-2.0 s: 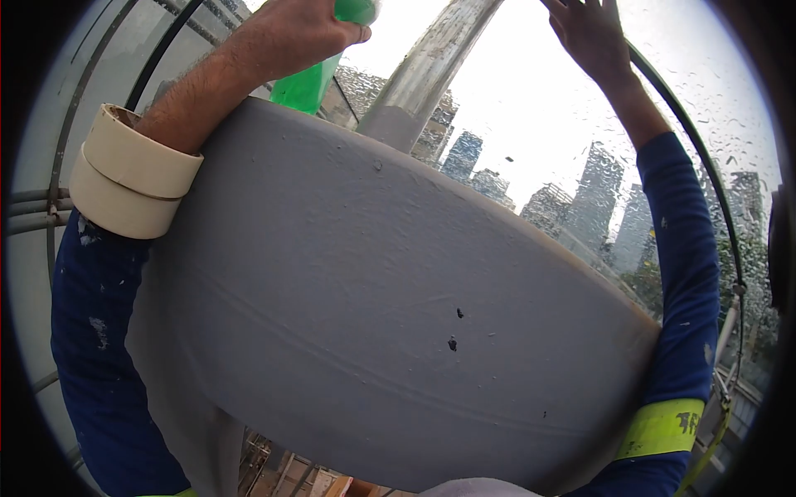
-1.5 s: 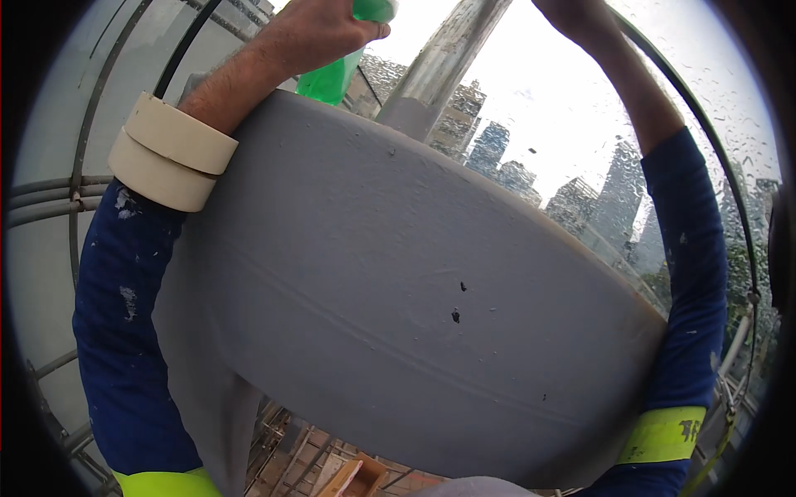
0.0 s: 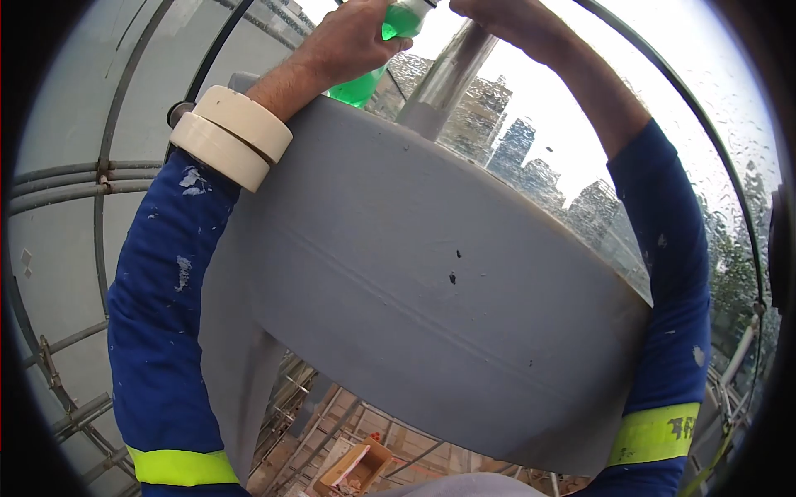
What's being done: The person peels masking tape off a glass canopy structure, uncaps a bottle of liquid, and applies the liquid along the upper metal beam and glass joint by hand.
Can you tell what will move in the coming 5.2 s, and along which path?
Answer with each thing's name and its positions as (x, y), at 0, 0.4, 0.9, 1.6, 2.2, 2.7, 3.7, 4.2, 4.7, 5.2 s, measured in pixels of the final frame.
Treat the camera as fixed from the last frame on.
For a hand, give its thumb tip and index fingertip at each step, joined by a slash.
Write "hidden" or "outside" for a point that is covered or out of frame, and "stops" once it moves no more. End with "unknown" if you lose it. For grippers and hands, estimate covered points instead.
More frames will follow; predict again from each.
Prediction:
plastic bottle of green liquid: (378, 47) (376, 49) (359, 31) (70, 355) hidden hidden hidden hidden hidden hidden
left hand: (410, 40)/(400, 18) (409, 41)/(398, 17) (392, 18)/outside (67, 299)/(35, 286) unknown
right hand: (464, 3)/outside outside outside outside outside outside outside outside outside outside

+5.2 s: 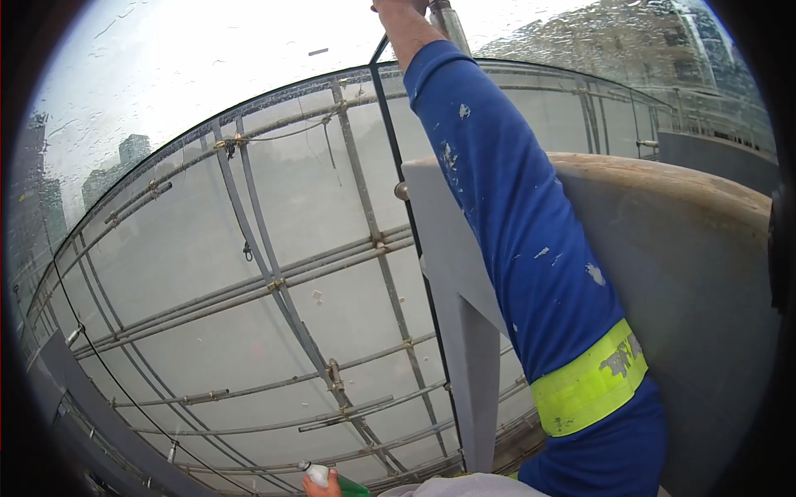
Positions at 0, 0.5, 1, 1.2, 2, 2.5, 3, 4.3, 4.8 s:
left hand: (332, 471)/(310, 472) (332, 469)/(312, 469) (335, 470)/(317, 470) (334, 471)/(317, 470) (336, 473)/(322, 471) (338, 475)/(327, 471) (343, 475)/(335, 470) (341, 478)/(331, 473) (342, 478)/(329, 474)

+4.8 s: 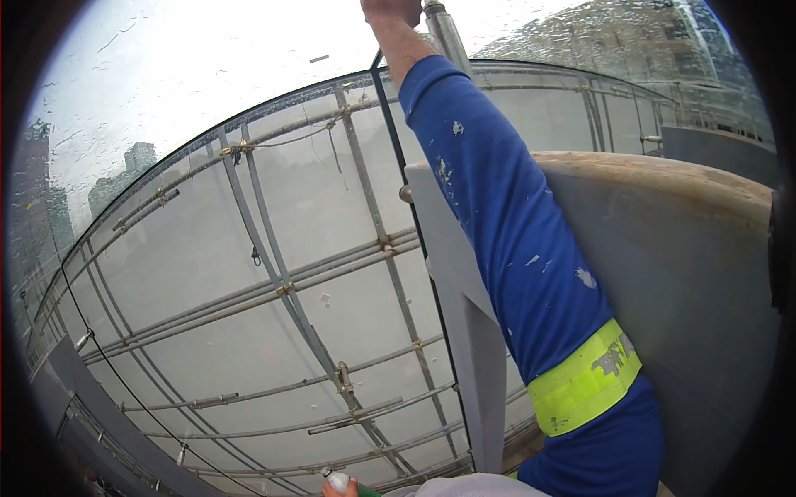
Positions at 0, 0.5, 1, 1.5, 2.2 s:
plastic bottle of green liquid: (351, 487) (353, 487) (360, 484) (406, 464) (495, 482)
left hand: (351, 479)/(337, 475) (355, 479)/(338, 475) (363, 475)/(343, 472) (411, 457)/(394, 450) (491, 490)/(504, 470)
right hand: outside outside (346, 22)/(364, 6) (372, 342)/(377, 342) (506, 471)/(502, 475)

